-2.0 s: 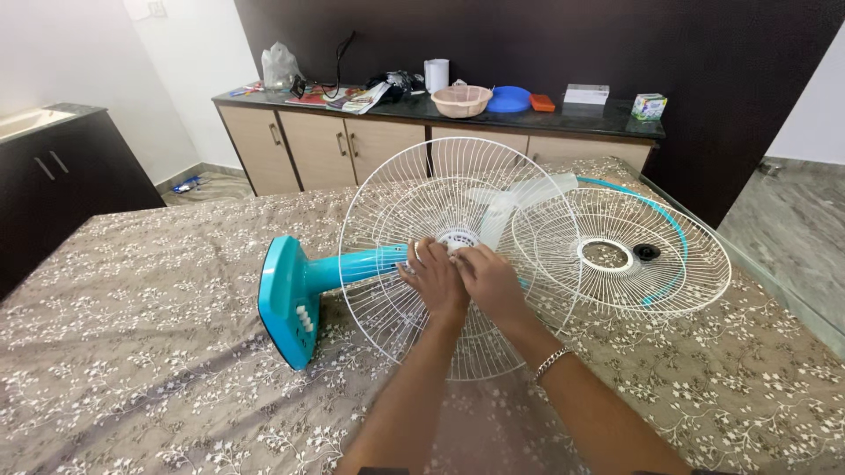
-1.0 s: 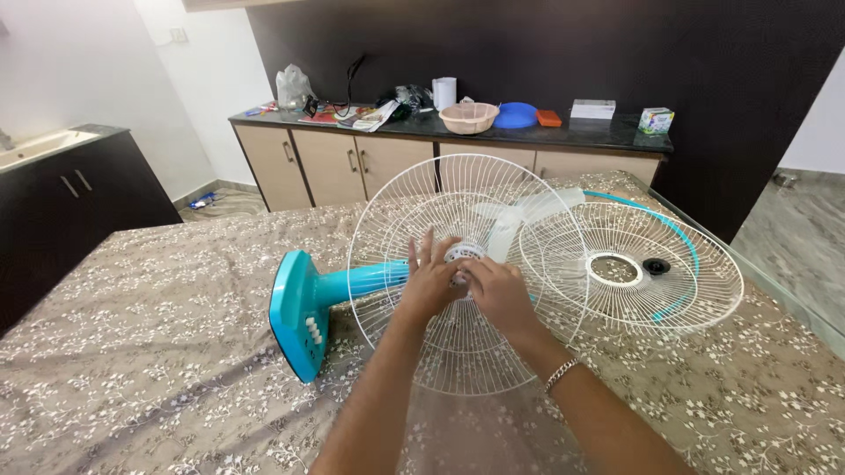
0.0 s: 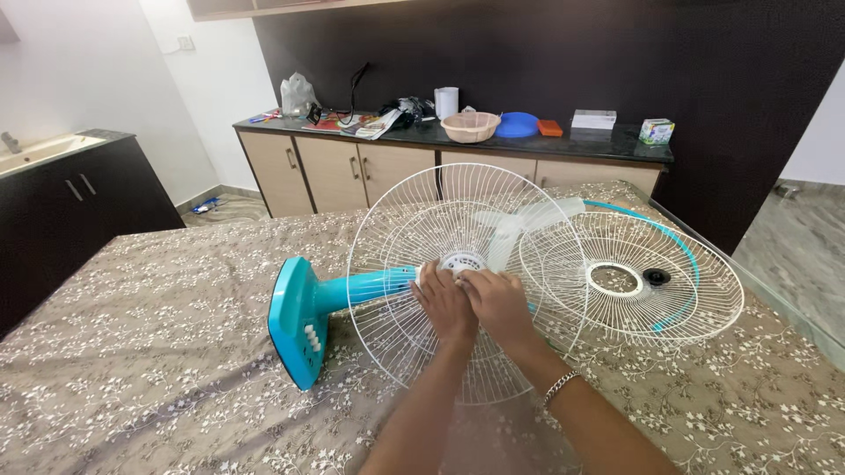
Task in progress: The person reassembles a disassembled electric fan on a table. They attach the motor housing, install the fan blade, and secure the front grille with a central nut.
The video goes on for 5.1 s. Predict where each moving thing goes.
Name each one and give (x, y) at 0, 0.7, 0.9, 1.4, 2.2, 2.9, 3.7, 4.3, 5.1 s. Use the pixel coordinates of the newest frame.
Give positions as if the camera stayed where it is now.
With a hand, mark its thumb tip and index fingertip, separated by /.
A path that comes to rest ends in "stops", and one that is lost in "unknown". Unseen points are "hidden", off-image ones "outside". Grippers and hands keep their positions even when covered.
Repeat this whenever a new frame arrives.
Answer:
white wire rear fan grille: (467, 281) (468, 279) (468, 278) (468, 281) (467, 278) (467, 275) (449, 278) stops
left hand: (460, 286)/(447, 269) (467, 278)/(452, 265) (466, 280)/(457, 264) (472, 295)/(466, 262) (421, 264)/(408, 239) (350, 294)/(370, 295) (333, 297)/(354, 296) (439, 309)/(415, 266) (452, 300)/(444, 260)
right hand: (464, 284)/(464, 275) (466, 281)/(465, 275) (464, 281)/(463, 275) (464, 279)/(463, 271) (483, 277)/(496, 261) (570, 285)/(572, 289) (552, 283)/(554, 287) (542, 286)/(571, 265) (540, 296)/(572, 251)

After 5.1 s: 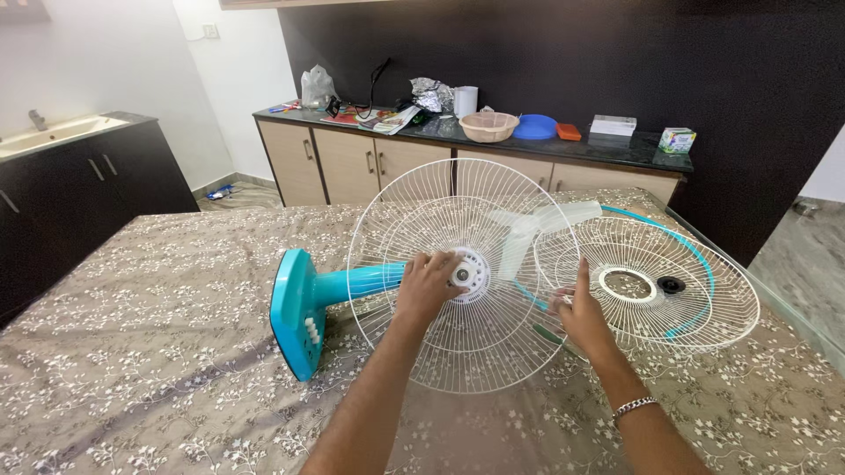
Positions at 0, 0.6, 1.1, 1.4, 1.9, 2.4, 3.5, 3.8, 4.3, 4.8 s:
left hand: (464, 296)/(459, 256) (456, 291)/(450, 243) (462, 290)/(451, 246) (461, 295)/(445, 245) (372, 258)/(332, 242) (352, 278)/(342, 272) (355, 285)/(343, 277) (405, 282)/(388, 255) (459, 287)/(441, 276) (469, 284)/(449, 271)
right hand: (551, 297)/(586, 255) (456, 282)/(459, 266) (461, 267)/(455, 260) (458, 272)/(457, 263) (454, 278)/(458, 270) (452, 270)/(460, 266) (450, 283)/(460, 280) stops

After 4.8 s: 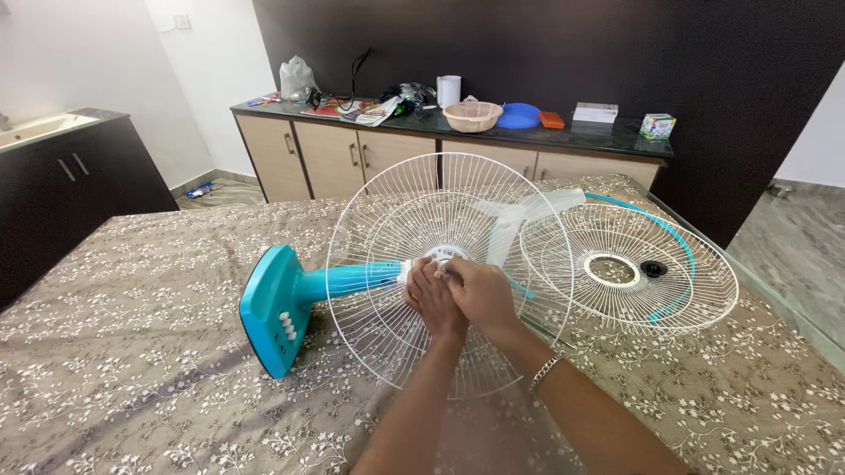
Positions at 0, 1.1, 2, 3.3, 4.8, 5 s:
left hand: (457, 276)/(436, 263) (450, 281)/(440, 235) (453, 288)/(452, 250) (451, 278)/(433, 264) stops

